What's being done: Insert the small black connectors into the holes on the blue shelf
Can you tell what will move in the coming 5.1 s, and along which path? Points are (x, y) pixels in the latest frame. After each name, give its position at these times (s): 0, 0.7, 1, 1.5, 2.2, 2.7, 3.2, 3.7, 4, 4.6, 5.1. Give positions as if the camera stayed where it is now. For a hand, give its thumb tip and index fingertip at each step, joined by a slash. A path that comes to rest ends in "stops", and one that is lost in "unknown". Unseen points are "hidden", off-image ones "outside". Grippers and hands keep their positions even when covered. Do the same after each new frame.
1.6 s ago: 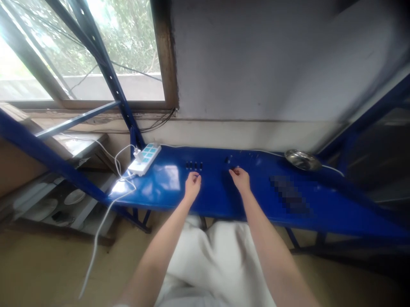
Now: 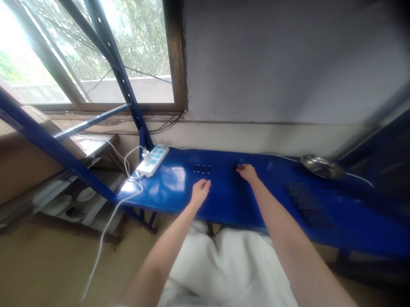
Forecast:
small black cap: (209, 167) (209, 167) (209, 167) (209, 169) (211, 172) (215, 176) (217, 180) (214, 178) (212, 176) hidden hidden
small clear tube: (209, 171) (209, 171) (209, 171) (208, 172) (214, 175) (223, 179) (229, 184) (224, 181) (222, 178) (217, 171) (214, 170)
left hand: (210, 182)/(210, 187) (209, 182)/(210, 188) (209, 182)/(210, 188) (207, 181)/(208, 188) (218, 180)/(222, 175) (213, 175)/(216, 172) (216, 179)/(219, 177) (211, 169)/(207, 185) (209, 170)/(209, 180) (210, 172)/(208, 181) (213, 169)/(212, 176)
right hand: (237, 170)/(238, 170) (237, 172)/(241, 170) (224, 175)/(223, 173) (209, 172)/(210, 172) (219, 185)/(215, 184) (229, 177)/(226, 182) (237, 177)/(233, 188) (229, 176)/(225, 184) (227, 177)/(223, 175) (225, 174)/(223, 173) (214, 178)/(214, 178)

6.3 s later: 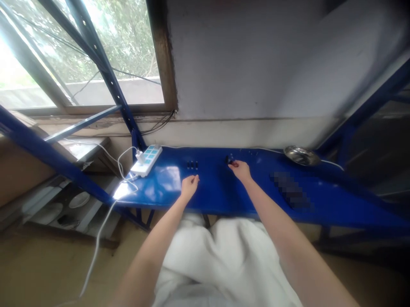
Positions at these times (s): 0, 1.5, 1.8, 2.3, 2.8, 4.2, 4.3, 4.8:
small black cap: (197, 164) (197, 164) (197, 164) (195, 163) (193, 163) (208, 166) (208, 166) (201, 167)
small clear tube: (197, 168) (197, 168) (197, 168) hidden hidden (216, 166) (216, 166) (211, 170)
left hand: (197, 176)/(199, 182) (196, 176)/(198, 183) (196, 177)/(198, 182) (201, 174)/(196, 161) (197, 168)/(198, 163) (205, 162)/(205, 170) (204, 162)/(204, 171) (201, 164)/(201, 167)
right hand: (229, 165)/(231, 167) (229, 166)/(231, 168) (229, 166)/(232, 166) (232, 170)/(233, 170) (218, 171)/(217, 174) (220, 167)/(219, 170) (220, 168)/(219, 168) (216, 172)/(213, 172)

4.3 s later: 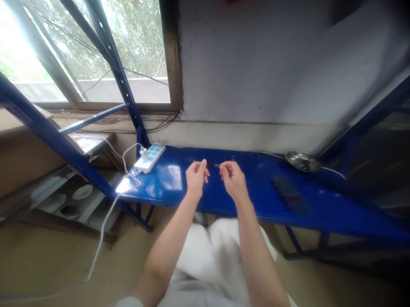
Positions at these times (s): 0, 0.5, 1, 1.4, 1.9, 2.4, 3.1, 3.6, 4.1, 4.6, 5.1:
small black cap: (209, 165) (203, 166) (209, 168) (223, 169) (227, 168) stops
small clear tube: (217, 165) (213, 169) (233, 166) (239, 173) (234, 170) stops
small black cap: (194, 162) (194, 162) (194, 162) (194, 162) (194, 162) (194, 162) (194, 162) (195, 161) (207, 164) (206, 164) (206, 160)
small clear tube: (194, 167) (194, 167) (194, 167) (194, 167) (194, 167) (194, 167) hidden hidden (212, 169) (213, 166) (214, 165)
left hand: (206, 161)/(206, 169) (203, 162)/(203, 166) (211, 167)/(209, 168) (226, 173)/(223, 172) (228, 170)/(227, 171) (229, 170)/(226, 171) (196, 169)/(193, 158) (195, 168)/(197, 163) (209, 165)/(211, 165) (206, 159)/(206, 165) (210, 161)/(208, 161)
right hand: (222, 167)/(220, 168) (218, 171)/(215, 172) (232, 171)/(233, 171) (240, 172)/(241, 173) (234, 172)/(234, 172) (233, 173)/(233, 173) (236, 176)/(235, 176) (219, 172)/(217, 174) (217, 162)/(219, 173) (214, 164)/(215, 163) (217, 164)/(216, 162)

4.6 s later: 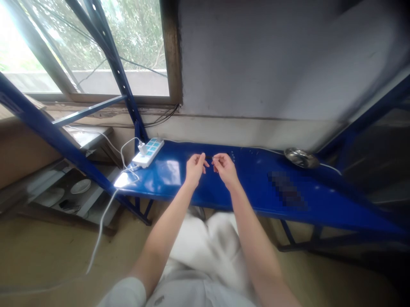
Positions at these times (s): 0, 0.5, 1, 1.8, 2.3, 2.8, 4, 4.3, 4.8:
small black cap: (205, 159) (205, 155) (216, 143) (224, 166) stops
small clear tube: (212, 160) (213, 160) (231, 150) (232, 168) (232, 168) (233, 169) hidden hidden hidden
small black cap: (189, 157) (189, 157) (189, 157) (189, 157) (189, 157) (189, 157) (207, 163) stops
small clear tube: (189, 162) (189, 162) (189, 162) (189, 162) (189, 162) (189, 162) (211, 166) (212, 168) (214, 164)
left hand: (205, 154)/(205, 160) (209, 156)/(207, 156) (221, 147)/(217, 149) (226, 168)/(225, 167) (227, 168)/(225, 169) (218, 158)/(216, 155) (203, 157)/(207, 160) (204, 160)/(208, 162) (205, 157)/(204, 169)
right hand: (213, 158)/(214, 158) (216, 159)/(215, 157) (230, 156)/(231, 157) (232, 171)/(233, 171) (232, 170)/(232, 171) (233, 172)/(234, 172) (216, 156)/(213, 169) (216, 159)/(214, 176) (219, 160)/(220, 172)

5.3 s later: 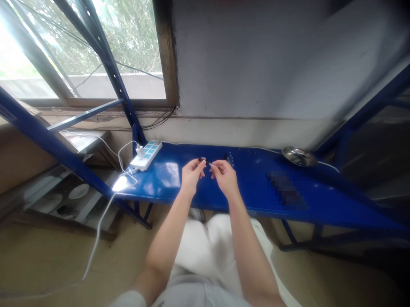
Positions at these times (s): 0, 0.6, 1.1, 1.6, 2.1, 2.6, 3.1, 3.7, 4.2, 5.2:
small black cap: (203, 160) (194, 160) (210, 168) (224, 170) (225, 171) (224, 170) (223, 170) (222, 172) (224, 174) (197, 161)
small clear tube: (211, 165) (219, 161) (231, 171) (231, 172) (231, 174) (231, 173) (231, 172) (236, 171) (239, 171) (210, 160)
left hand: (206, 162)/(205, 160) (199, 161)/(196, 162) (215, 169)/(212, 167) (227, 173)/(226, 173) (227, 174)/(226, 166) (222, 172)/(225, 169) (223, 172)/(224, 170) (223, 174)/(223, 171) (223, 175)/(226, 175) (197, 163)/(199, 160)
right hand: (211, 165)/(212, 165) (219, 166)/(220, 167) (231, 173)/(231, 174) (231, 173)/(231, 174) (231, 175)/(231, 175) (232, 175)/(231, 176) (230, 173)/(230, 174) (233, 175)/(233, 176) (235, 175)/(235, 176) (212, 165)/(212, 166)

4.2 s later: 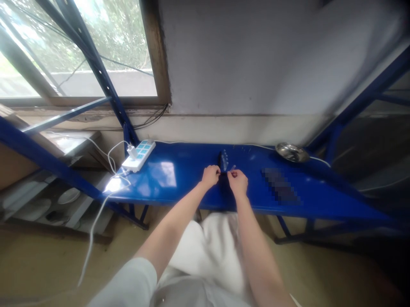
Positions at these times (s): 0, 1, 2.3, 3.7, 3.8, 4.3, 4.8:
small black cap: (218, 172) (190, 160) (194, 163) (184, 159) stops
small clear tube: (233, 169) (203, 159) (200, 163) hidden hidden hidden (184, 162)
left hand: (218, 174)/(220, 174) (190, 162)/(192, 160) (198, 164)/(197, 161) (185, 163)/(184, 164) (185, 163)/(183, 164) (186, 163)/(183, 164) (206, 170)/(209, 163)
right hand: (230, 173)/(230, 174) (206, 164)/(206, 165) (201, 164)/(200, 167) (232, 170)/(230, 169) (232, 171)/(229, 171) (227, 171)/(227, 171) (224, 170)/(226, 169)

